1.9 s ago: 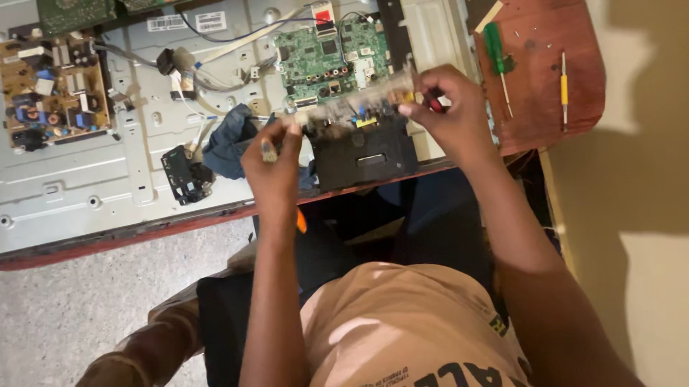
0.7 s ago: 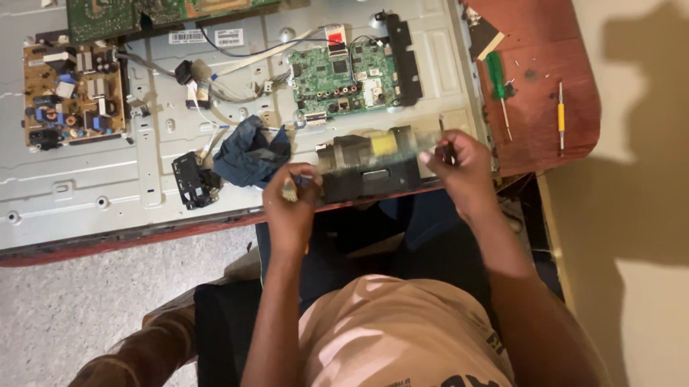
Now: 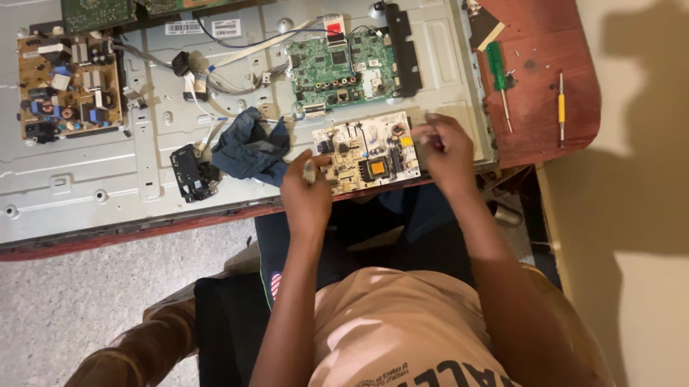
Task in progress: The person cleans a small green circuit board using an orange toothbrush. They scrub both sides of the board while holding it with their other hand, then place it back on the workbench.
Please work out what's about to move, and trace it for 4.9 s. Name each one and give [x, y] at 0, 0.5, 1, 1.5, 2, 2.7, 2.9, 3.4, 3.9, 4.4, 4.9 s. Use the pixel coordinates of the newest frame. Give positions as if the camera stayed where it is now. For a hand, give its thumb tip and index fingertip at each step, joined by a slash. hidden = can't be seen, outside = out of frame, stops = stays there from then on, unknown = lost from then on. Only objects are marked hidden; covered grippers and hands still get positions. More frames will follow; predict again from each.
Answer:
orange toothbrush: [310, 188] [341, 225] [395, 232] [419, 164] [401, 169] [384, 168] [380, 166] [395, 173] [359, 160] [394, 167] [391, 207]
red and black metal pry tool: [435, 140] [358, 213] [357, 230] [335, 225] [334, 223] hidden hidden hidden hidden hidden hidden
left hand: [315, 166]/[309, 147] [340, 188]/[365, 191] [344, 208]/[375, 201] [350, 212]/[345, 192] [361, 202]/[346, 194] [361, 207]/[321, 147] [362, 205]/[319, 147] [363, 203]/[321, 147] [358, 202]/[311, 139] [359, 204]/[316, 133] [360, 207]/[319, 133]
right hand: [427, 140]/[420, 128] [354, 259]/[352, 217] [403, 221]/[381, 220] [427, 180]/[419, 159] [421, 189]/[412, 163] [397, 189]/[389, 168] [399, 187]/[389, 165] [408, 195]/[399, 173] [384, 186]/[370, 160] [407, 188]/[401, 164] [414, 235]/[403, 205]

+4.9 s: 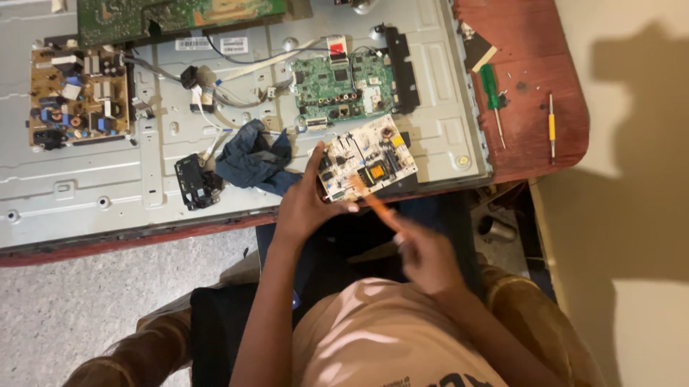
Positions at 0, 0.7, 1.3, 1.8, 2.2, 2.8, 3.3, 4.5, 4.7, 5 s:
orange toothbrush: [384, 213] [399, 221] [409, 192] [399, 172] [400, 169] [428, 207] [425, 117] [419, 163] [335, 224] [345, 213]
red and black metal pry tool: hidden hidden hidden hidden hidden hidden hidden [310, 227] [324, 246] [351, 245]
left hand: [354, 213]/[315, 142] [357, 211]/[318, 140] [358, 208]/[322, 138] [356, 210]/[320, 142] [353, 210]/[319, 143] [351, 212]/[315, 143] [318, 164]/[317, 151] [304, 197]/[325, 181] [311, 196]/[339, 185] [345, 196]/[364, 208]
right hand: [407, 241]/[396, 211] [417, 245]/[410, 226] [424, 217]/[422, 195] [408, 197]/[396, 165] [413, 197]/[400, 171] [445, 231]/[440, 209] [421, 137]/[417, 151] [418, 195]/[415, 177] [358, 257]/[358, 225] [357, 251]/[354, 239]

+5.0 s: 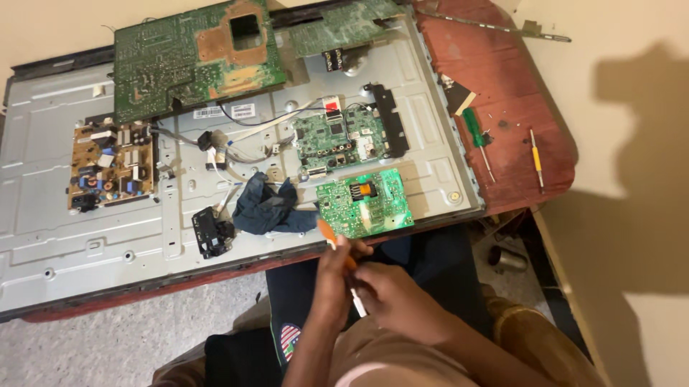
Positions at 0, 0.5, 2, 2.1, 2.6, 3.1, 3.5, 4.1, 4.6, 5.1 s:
red and black metal pry tool: [350, 283] [374, 261] [403, 200] [401, 203] [406, 212] [412, 246] [390, 255] [416, 255] [426, 237] [389, 239]
left hand: [341, 237]/[360, 247] [358, 243]/[354, 231] [358, 245]/[359, 223] [357, 245]/[359, 223] [357, 245]/[357, 223] [357, 249]/[364, 221] [360, 249]/[362, 222] [357, 252]/[364, 224] [353, 250]/[355, 223] [353, 246]/[354, 224]
right hand: [356, 288]/[353, 277] [380, 276]/[373, 267] [384, 214]/[385, 208] [382, 212]/[383, 206] [387, 225]/[385, 219] [392, 237]/[393, 227] [377, 247]/[377, 235] [395, 249]/[395, 234] [401, 226]/[399, 216] [370, 227]/[374, 226]

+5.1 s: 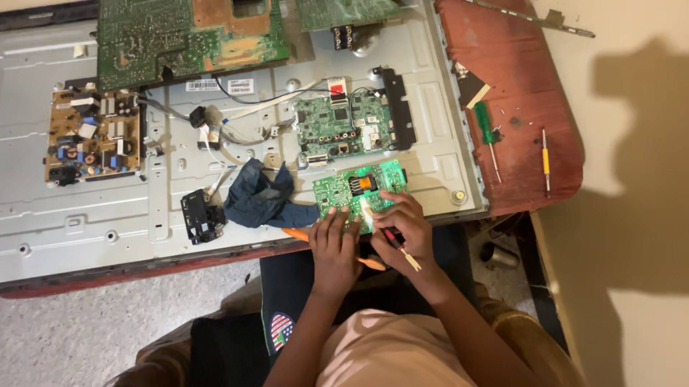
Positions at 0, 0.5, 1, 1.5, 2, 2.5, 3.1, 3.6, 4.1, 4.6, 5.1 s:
orange toothbrush: [334, 249] [332, 249] [334, 247] [332, 246] [347, 265] [356, 283] [346, 273] [377, 210] [395, 247] [378, 235] [414, 234]
red and black metal pry tool: [393, 239] [389, 232] [395, 233] [397, 245] [416, 251] [417, 230] [367, 261] [393, 275] [417, 289] [396, 277] hidden
left hand: [353, 241]/[356, 219] [355, 240]/[356, 221] [355, 237]/[357, 218] [353, 236]/[355, 217] [356, 252]/[357, 236] [382, 258]/[390, 264] [319, 234]/[338, 222] [363, 236]/[339, 170] [359, 235]/[338, 169] [356, 238]/[344, 172] [356, 238]/[345, 172]
right hand: [374, 225]/[379, 224] [373, 221]/[377, 218] [379, 224]/[382, 218] [379, 239]/[385, 235] [445, 202]/[426, 205] [437, 210]/[418, 204] [369, 269]/[359, 271] [393, 244]/[386, 215] [417, 289]/[406, 254] [397, 280]/[386, 238] [427, 269]/[426, 242]

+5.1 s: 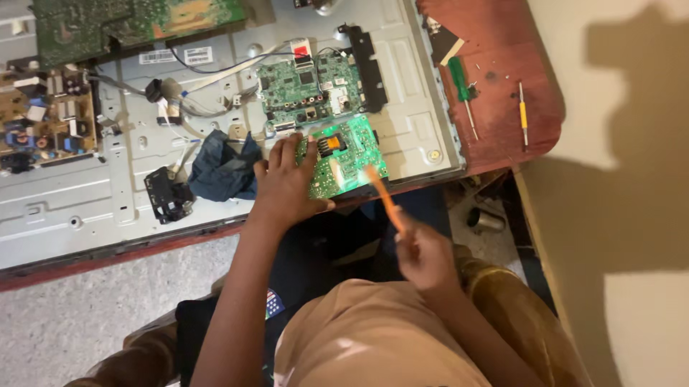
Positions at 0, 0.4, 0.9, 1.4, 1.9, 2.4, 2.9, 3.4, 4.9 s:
small green and cream circuit board: [338, 159] [338, 160] [337, 163] [325, 162] [325, 162] [325, 162] [319, 163] [320, 160] [324, 159]
orange toothbrush: [388, 202] [408, 183] [385, 157] [358, 169] [381, 170] [290, 231] [312, 220] [312, 242] [317, 239]
red and black metal pry tool: hidden hidden hidden [391, 201] [410, 199] [348, 266] [380, 154] [357, 164] [366, 157]
left hand: [329, 210]/[313, 141] [329, 213]/[311, 145] [331, 214]/[313, 146] [316, 224]/[260, 166] [270, 334]/[265, 334] [297, 226]/[315, 222] [314, 214]/[321, 178] [317, 234]/[333, 189] [321, 238]/[338, 188]
right hand: [402, 237]/[399, 209] [405, 218]/[406, 190] [387, 183]/[388, 161] [372, 198]/[370, 173] [392, 199]/[391, 179] [331, 259]/[322, 231] [354, 146]/[352, 140] [339, 166]/[337, 159] [348, 166]/[345, 158]

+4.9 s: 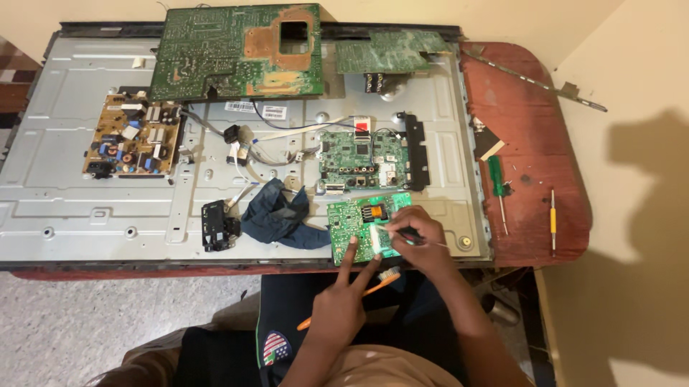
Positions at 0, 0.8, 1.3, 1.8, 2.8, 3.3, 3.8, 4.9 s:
small green and cream circuit board: [371, 228] [372, 230] [374, 227] [373, 228] [374, 232] [391, 223] stops
orange toothbrush: [349, 300] [345, 303] [343, 299] [342, 297] [342, 297] [377, 211] stops
red and black metal pry tool: [409, 234] [412, 241] [412, 244] [411, 255] [432, 244] [461, 256] [445, 237] [447, 248]
left hand: [352, 300]/[378, 257] [350, 302]/[375, 255] [349, 294]/[369, 254] [346, 295]/[369, 252] [351, 292]/[367, 256] [382, 208]/[387, 182] [388, 207]/[386, 200] [386, 206]/[384, 201]
right hand: [391, 238]/[390, 231] [392, 246]/[394, 241] [394, 255]/[391, 248] [397, 260]/[396, 257] [407, 250]/[410, 247] [440, 255]/[442, 249] [430, 246]/[435, 243] [424, 243]/[435, 254]

